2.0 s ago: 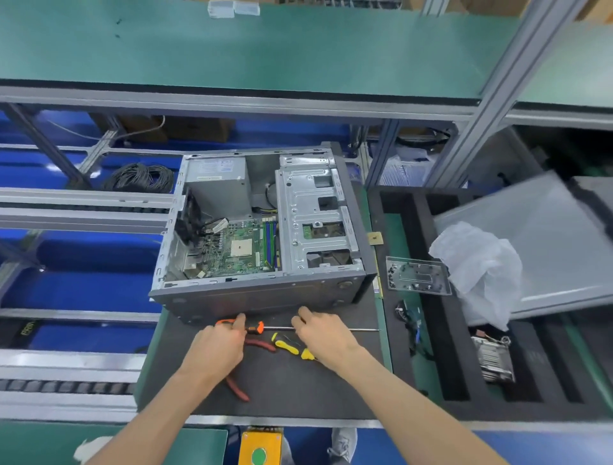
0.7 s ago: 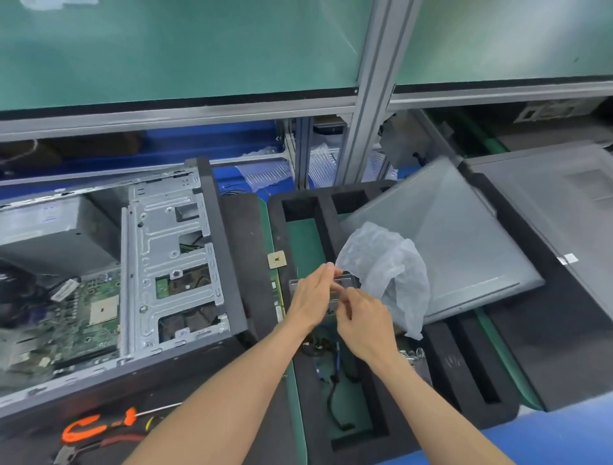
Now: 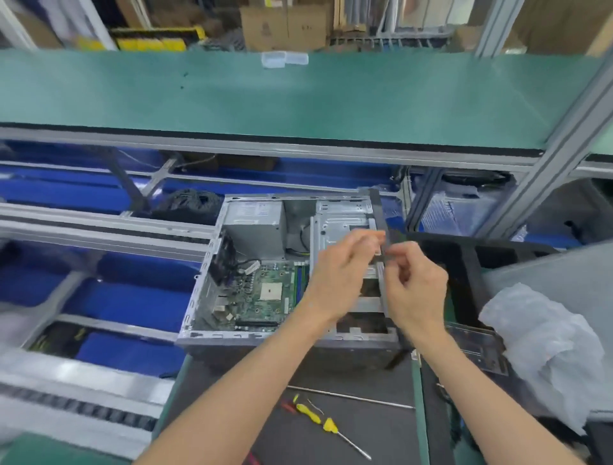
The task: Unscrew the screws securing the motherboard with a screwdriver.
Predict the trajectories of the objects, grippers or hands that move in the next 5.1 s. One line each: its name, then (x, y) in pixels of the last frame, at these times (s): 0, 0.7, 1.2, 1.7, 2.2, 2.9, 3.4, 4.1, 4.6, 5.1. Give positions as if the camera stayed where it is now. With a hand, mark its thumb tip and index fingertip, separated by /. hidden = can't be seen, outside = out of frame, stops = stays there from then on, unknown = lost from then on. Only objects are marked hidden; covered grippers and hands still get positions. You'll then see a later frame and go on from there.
left hand: (374, 238)/(386, 236) (265, 295)/(250, 260) (258, 299)/(245, 288) (251, 311)/(240, 288) (248, 311)/(241, 296) (249, 311)/(242, 295) (247, 309)/(241, 298) (249, 311)/(238, 287) (252, 298)/(238, 289) (240, 290)/(243, 284)
right hand: (394, 260)/(386, 253) (256, 257)/(247, 254) (236, 270)/(239, 270) (237, 268)/(236, 275) (239, 268)/(238, 276) (238, 269)/(237, 276) (240, 270)/(239, 276) (249, 269)/(251, 272) (273, 268)/(257, 271) (278, 278)/(275, 275)

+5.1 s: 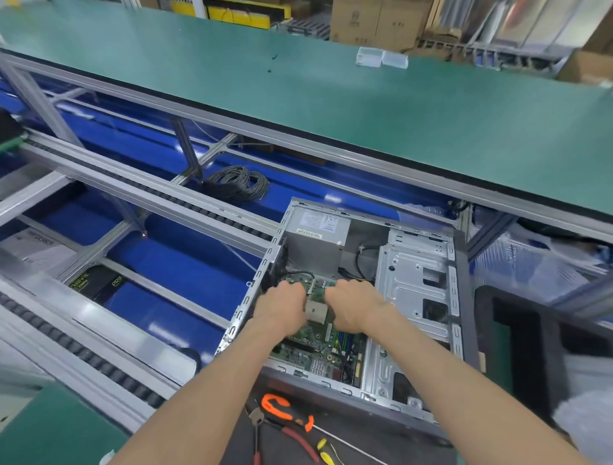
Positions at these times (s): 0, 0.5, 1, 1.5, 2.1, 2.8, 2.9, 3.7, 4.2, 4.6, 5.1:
left hand: (295, 309)/(298, 302) (299, 328)/(302, 338) (293, 322)/(295, 318) (293, 276)/(304, 270) (270, 302)/(282, 271) (268, 302)/(268, 274) (267, 303)/(261, 273) (268, 302)/(264, 275) (267, 301)/(263, 273) (268, 297)/(264, 280) (265, 302)/(262, 288)
right hand: (339, 309)/(336, 304) (345, 311)/(355, 308) (320, 313)/(316, 300) (280, 337)/(290, 298) (268, 336)/(283, 293) (332, 290)/(342, 278) (335, 292)/(347, 277) (356, 289)/(353, 292) (341, 284)/(347, 287) (349, 282)/(348, 281) (345, 285)/(346, 282)

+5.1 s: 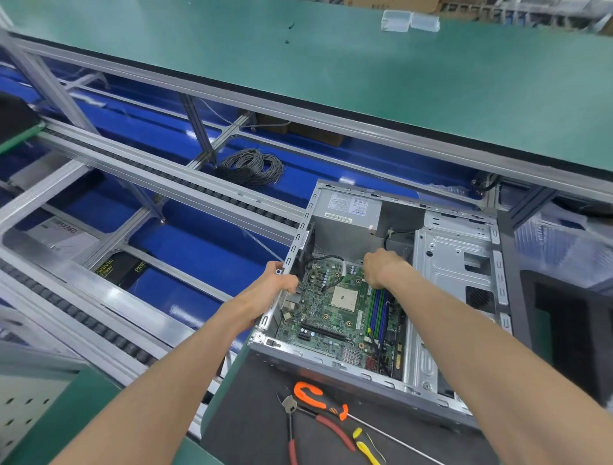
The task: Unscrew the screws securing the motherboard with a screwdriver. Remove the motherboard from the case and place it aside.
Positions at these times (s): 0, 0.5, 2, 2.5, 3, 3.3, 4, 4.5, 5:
open metal computer case: (385, 299) (385, 299) (387, 296) (385, 282) (387, 288) (390, 289) (401, 289) (397, 291) (393, 290)
left hand: (296, 290)/(291, 275) (296, 293)/(292, 273) (391, 191)/(382, 188) (353, 172)/(345, 176) (324, 189)/(323, 191) (316, 206)/(319, 206) (311, 238)/(313, 236) (312, 236)/(311, 235) (389, 288)/(401, 268)
right hand: (376, 271)/(376, 268) (381, 275)/(374, 269) (368, 380)/(384, 371) (421, 372)/(440, 360) (487, 371)/(503, 361) (526, 353)/(524, 347) (548, 322)/(536, 320) (529, 324)/(513, 320) (426, 332)/(429, 326)

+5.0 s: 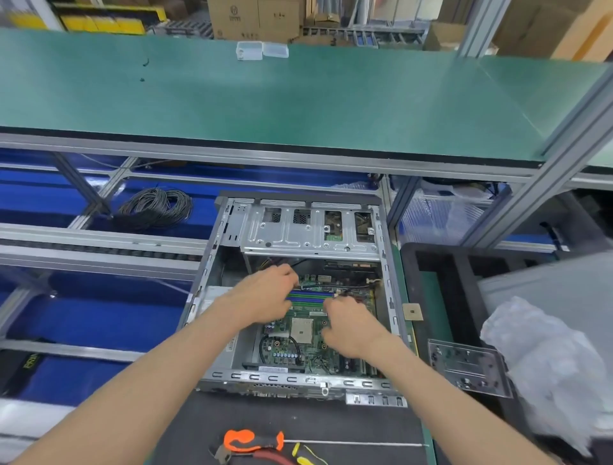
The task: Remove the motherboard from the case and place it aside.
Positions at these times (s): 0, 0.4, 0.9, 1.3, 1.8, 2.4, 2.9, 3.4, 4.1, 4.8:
green motherboard: (314, 328) (314, 328) (317, 323) (316, 320) (318, 312) (320, 306) (317, 308) (318, 311) (310, 315) (308, 299)
left hand: (290, 296)/(298, 273) (312, 271)/(309, 282) (336, 274)/(319, 269) (325, 264)/(321, 261) unknown
right hand: (329, 326)/(331, 320) (331, 357)/(323, 344) (329, 361)/(319, 365) (325, 361)/(318, 362) (325, 357)/(310, 339) (324, 343)/(306, 318) (329, 343)/(321, 329) (326, 343)/(322, 329) (323, 341)/(312, 318) (346, 321)/(326, 289)

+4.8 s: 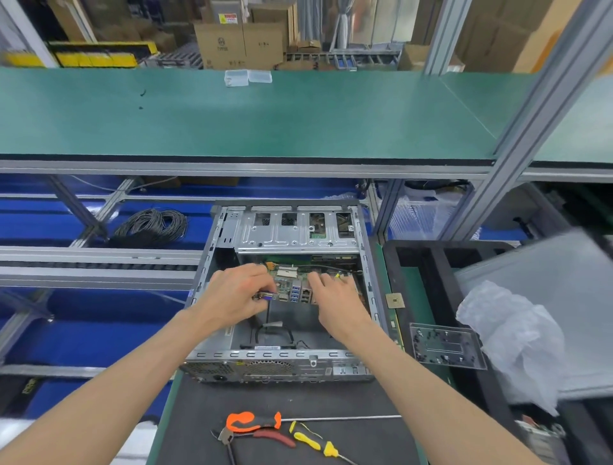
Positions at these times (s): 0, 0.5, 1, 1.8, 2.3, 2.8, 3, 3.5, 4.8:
green motherboard: (295, 283) (299, 285) (291, 286) (287, 259) (322, 242) (430, 222) (467, 228) (496, 248) (461, 261)
left hand: (266, 298)/(271, 291) (259, 312)/(279, 288) (233, 297)/(265, 287) (244, 264)/(256, 261) (283, 236)/(287, 142) (400, 221)/(398, 199) (450, 224)/(454, 200) (484, 247)/(472, 243) (473, 296)/(480, 264)
right hand: (331, 306)/(313, 279) (332, 301)/(316, 283) (312, 304)/(303, 282) (329, 271)/(318, 263) (370, 242)/(361, 234) (506, 235)/(498, 182) (558, 246)/(543, 202) (578, 261)/(569, 262) (481, 231)/(490, 212)

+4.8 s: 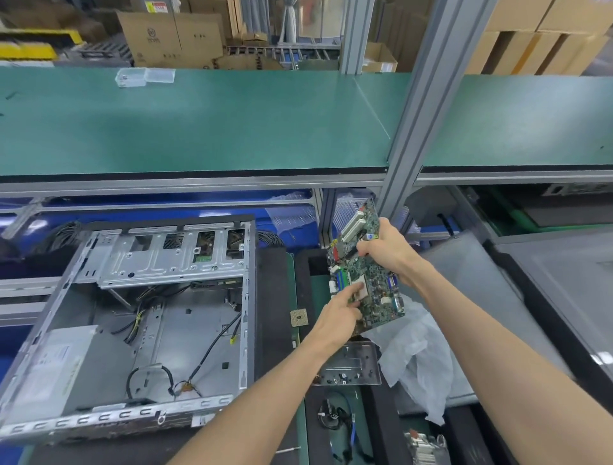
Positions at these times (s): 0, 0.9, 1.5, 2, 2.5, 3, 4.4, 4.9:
green motherboard: (364, 270) (355, 292) (357, 296) stops
long orange-handled screwdriver: (285, 451) (285, 451) (285, 451) (285, 451) (285, 451) (285, 451) outside outside
left hand: (354, 315)/(364, 280) (350, 316)/(353, 294) (355, 325)/(358, 305) (350, 306)/(349, 289) (266, 289)/(276, 274) (112, 351)/(125, 340) outside outside
right hand: (359, 247)/(373, 224) (355, 272)/(365, 249) (365, 276)/(367, 260) (372, 257)/(384, 246) (272, 272)/(274, 254) (200, 351)/(193, 342) outside outside

